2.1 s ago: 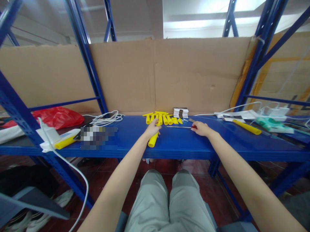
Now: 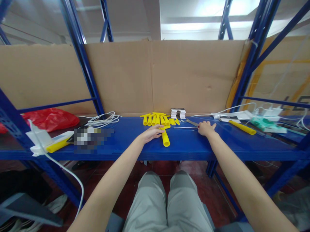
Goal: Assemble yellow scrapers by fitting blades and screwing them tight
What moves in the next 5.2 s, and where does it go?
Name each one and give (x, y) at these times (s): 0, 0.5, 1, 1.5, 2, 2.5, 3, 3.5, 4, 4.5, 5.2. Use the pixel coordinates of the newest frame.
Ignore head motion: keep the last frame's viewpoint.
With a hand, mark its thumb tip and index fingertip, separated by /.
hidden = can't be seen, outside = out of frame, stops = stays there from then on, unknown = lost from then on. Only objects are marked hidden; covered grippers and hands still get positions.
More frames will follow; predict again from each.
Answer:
black and white card sleeve: hidden hidden hidden hidden hidden (177, 110) (178, 111) (181, 103) (196, 104) (199, 107) (189, 114)
left hand: (165, 132)/(166, 127) (164, 131)/(164, 127) (148, 122)/(150, 119) (141, 124)/(145, 120) (145, 124)/(148, 120) (151, 127)/(155, 123) (152, 128)/(156, 124) (151, 127)/(155, 124) (149, 124)/(153, 120) (156, 117)/(157, 116) (166, 130)/(162, 126)
right hand: (200, 127)/(197, 126) (200, 127)/(197, 126) (197, 127)/(196, 126) (193, 127)/(188, 124) (183, 114)/(185, 112) (178, 111)/(181, 111) (180, 112)/(182, 113) (184, 105)/(186, 104) (200, 104)/(204, 102) (201, 113)/(201, 111) (195, 116)/(196, 115)

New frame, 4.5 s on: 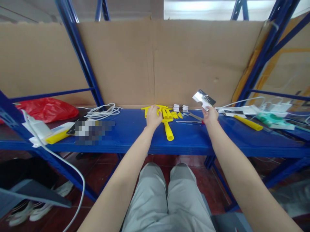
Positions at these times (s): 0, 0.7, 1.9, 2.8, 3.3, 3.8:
yellow scraper: (168, 129) (168, 130) (164, 129) (163, 118) (144, 110) (146, 109)
black and white card sleeve: (204, 99) (193, 107) (192, 106) (177, 109) stops
left hand: (158, 109)/(160, 107) (169, 122)/(165, 119) (171, 119)/(167, 115) (158, 107)/(155, 105) (153, 107)/(144, 104) (155, 106)/(147, 103)
right hand: (205, 105)/(206, 103) (199, 108)/(201, 107) (199, 108)/(201, 107) (182, 112)/(180, 111) stops

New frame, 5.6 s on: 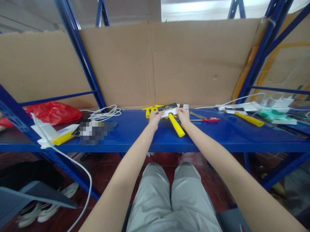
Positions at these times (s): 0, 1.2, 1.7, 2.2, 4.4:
yellow scraper: (175, 124) (172, 129) (173, 129) (174, 129) (256, 120)
black and white card sleeve: (168, 110) (162, 116) (161, 116) (162, 115) (230, 109)
left hand: (165, 110)/(162, 110) (157, 115)/(155, 111) (155, 114)/(150, 109) (155, 111)/(149, 110) (174, 125)/(177, 119)
right hand: (175, 108)/(174, 110) (164, 120)/(166, 120) (164, 123)/(164, 119) (165, 122)/(161, 118) (233, 113)/(233, 112)

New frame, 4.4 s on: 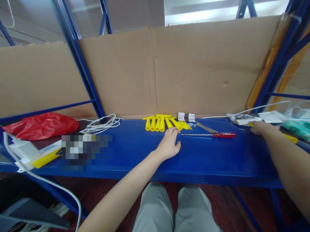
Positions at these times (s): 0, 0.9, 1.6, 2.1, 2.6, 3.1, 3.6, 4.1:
black and white card sleeve: (247, 121) (249, 120) (263, 123) stops
yellow scraper handle: (148, 124) (148, 124) (148, 124) (148, 124) (145, 126) (141, 128) (141, 128) (138, 131)
left hand: (179, 141)/(182, 134) (179, 143)/(182, 139) (144, 127)/(149, 123) (145, 134)/(149, 127) (146, 135)/(149, 127) (142, 131)/(139, 129) (144, 132)/(144, 127) (141, 132)/(136, 127)
right hand: (250, 125)/(250, 123) (254, 123)/(251, 123) (224, 109)/(222, 103) (214, 120)/(212, 117) (211, 122)/(209, 119) (210, 121)/(208, 119) stops

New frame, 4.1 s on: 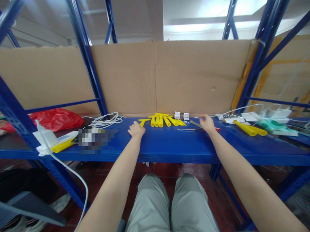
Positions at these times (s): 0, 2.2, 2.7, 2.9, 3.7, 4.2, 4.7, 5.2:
red-handled screwdriver: (199, 130) (199, 130) (199, 130) (199, 130) (203, 130) (210, 130) stops
yellow scraper handle: (142, 124) (143, 111) (157, 120) (165, 128) (161, 133) stops
thin metal blade: (196, 124) (196, 124) (196, 124) (196, 124) (196, 124) (196, 124) (195, 124) (188, 119)
left hand: (142, 128)/(138, 123) (145, 121)/(141, 106) (154, 125)/(159, 116) (161, 131)/(166, 126) (166, 133)/(167, 132) stops
right hand: (200, 119)/(198, 117) (199, 120)/(197, 119) (203, 125)/(206, 122) (204, 125)/(208, 122) (203, 123)/(201, 123) (202, 125)/(200, 124) (202, 126)/(199, 125) (191, 120)/(191, 122)

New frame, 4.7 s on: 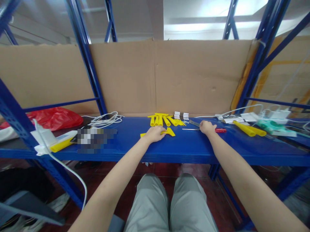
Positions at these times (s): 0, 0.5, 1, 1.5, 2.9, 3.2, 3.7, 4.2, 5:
thin metal blade: (195, 124) (187, 119) (177, 126) (173, 130) (174, 131) (172, 130) (174, 121) (173, 129) (173, 129)
left hand: (166, 133)/(167, 132) (166, 133)/(167, 132) (166, 131)/(169, 128) (167, 131)/(168, 130) (165, 129)/(165, 131) (164, 128)/(164, 130) (168, 133)/(167, 126) (167, 133)/(168, 128) (167, 131)/(168, 128)
right hand: (201, 126)/(198, 125) (191, 120)/(191, 122) (181, 128)/(181, 128) (180, 131)/(179, 132) (181, 134)/(181, 134) (177, 132)/(179, 135) (179, 126)/(180, 127) (174, 132)/(177, 132) (174, 133)/(175, 133)

